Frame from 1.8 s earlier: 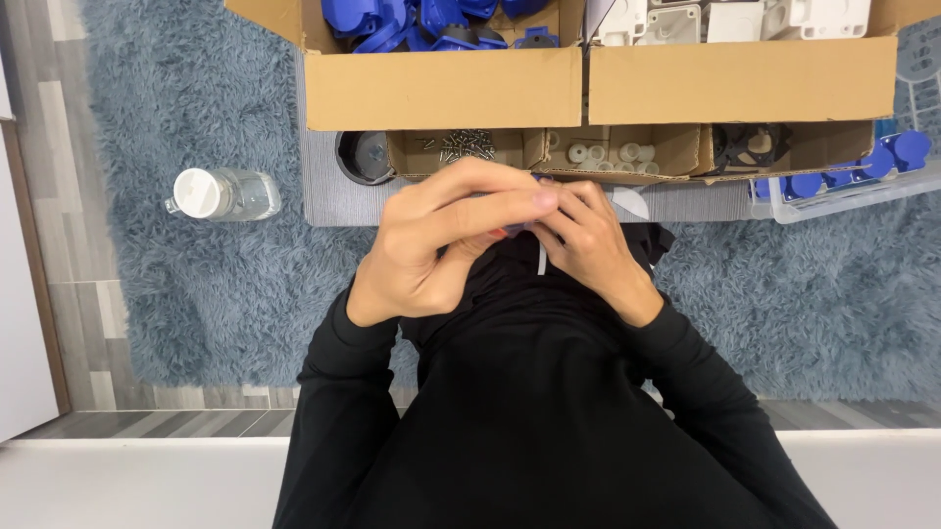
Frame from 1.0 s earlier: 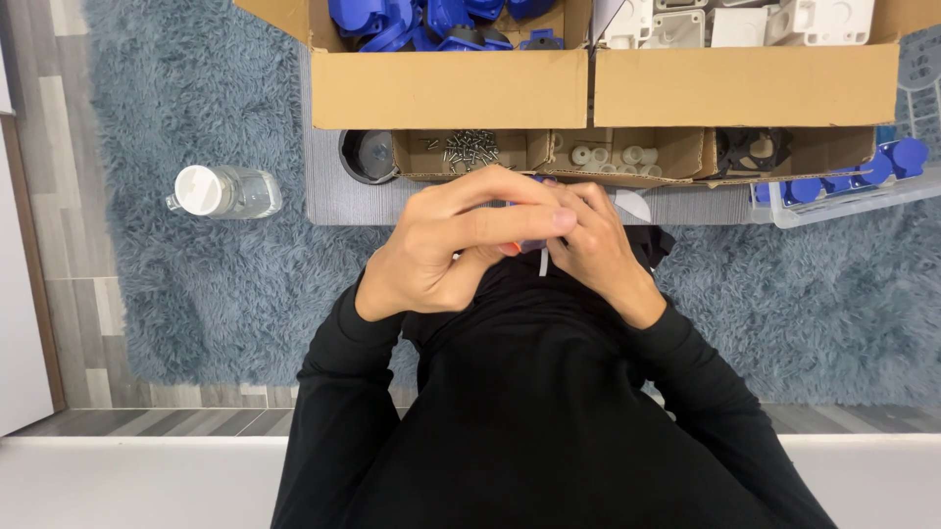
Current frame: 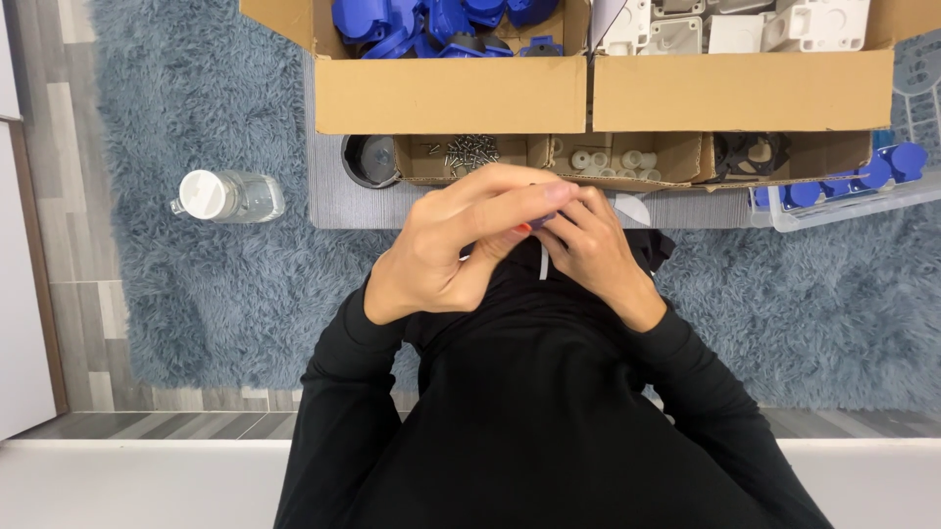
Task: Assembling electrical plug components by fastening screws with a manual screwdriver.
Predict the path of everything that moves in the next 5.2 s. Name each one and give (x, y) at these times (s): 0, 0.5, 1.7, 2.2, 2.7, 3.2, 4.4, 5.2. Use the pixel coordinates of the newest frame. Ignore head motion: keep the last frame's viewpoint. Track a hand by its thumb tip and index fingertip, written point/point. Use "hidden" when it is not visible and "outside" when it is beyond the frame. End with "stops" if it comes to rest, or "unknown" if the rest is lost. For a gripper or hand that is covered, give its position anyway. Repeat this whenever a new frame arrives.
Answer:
orange-handled screwdriver: (525, 228) (521, 228) (518, 231) (520, 244) (507, 237) (385, 191) (418, 170) (373, 261)
left hand: (530, 228)/(561, 198) (519, 226)/(553, 195) (544, 243)/(549, 197) (527, 247)/(551, 216) (522, 247)/(528, 212) (406, 209)/(280, 192) (449, 170)/(402, 164) (388, 294)/(244, 280)
right hand: (538, 227)/(534, 211) (536, 226)/(537, 216) (535, 237)/(535, 216) (539, 227)/(536, 219) (531, 221)/(521, 207) (523, 219)/(515, 203) (522, 222)/(514, 201) (535, 216)/(538, 190)

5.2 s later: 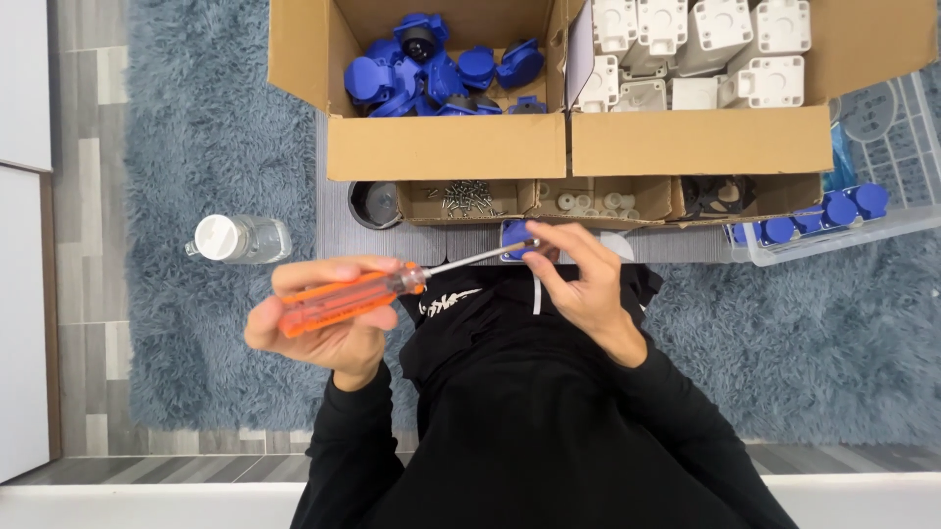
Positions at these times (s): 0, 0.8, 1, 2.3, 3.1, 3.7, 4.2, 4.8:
orange-handled screwdriver: (379, 287) (390, 280) (386, 277) (391, 281) (466, 249) (491, 237) stops
small metal screw: (538, 242) (549, 250) (550, 248) (475, 240) hidden hidden hidden hidden
left hand: (392, 318)/(265, 303) (388, 308)/(271, 280) (385, 305)/(273, 273) (425, 302)/(323, 297) (501, 256)/(479, 215) (514, 269)/(522, 210) (471, 238)/(511, 208) (495, 251)/(515, 214)
right hand: (525, 249)/(526, 225) (555, 247)/(555, 240) (562, 245)/(561, 240) (503, 256)/(528, 243) (513, 269)/(528, 254) stops

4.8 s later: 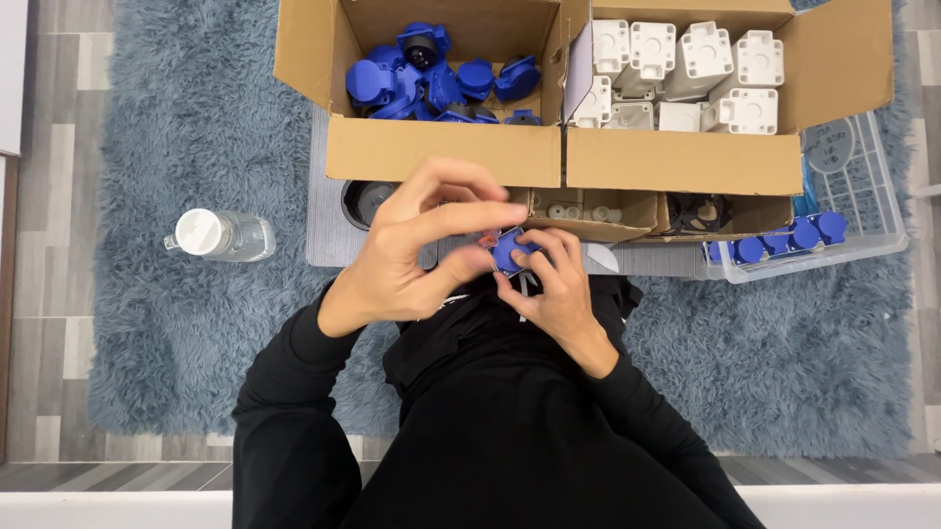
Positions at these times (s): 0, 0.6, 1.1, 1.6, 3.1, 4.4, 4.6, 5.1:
left hand: (493, 251)/(515, 216) (507, 269)/(519, 220) (486, 251)/(527, 217) (492, 244)/(527, 214) (487, 234)/(530, 209) (506, 246)/(531, 209) (495, 237)/(525, 204) (494, 239)/(525, 206)

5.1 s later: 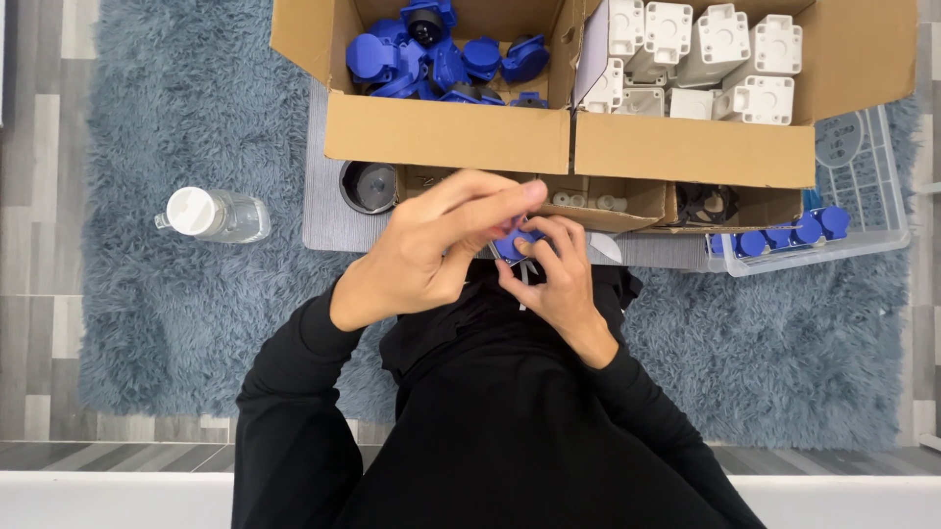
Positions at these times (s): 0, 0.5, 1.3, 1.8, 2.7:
low grey table: (348, 232) (348, 232) (348, 232) (348, 232) (414, 225)
left hand: (504, 225)/(538, 190) (502, 231)/(536, 193) (509, 238)/(538, 190) (523, 251)/(516, 177) (512, 235)/(513, 228)
right hand: (501, 256)/(521, 247) (502, 256)/(519, 247) (503, 257)/(520, 247) (507, 272)/(519, 241) (708, 226)/(693, 224)

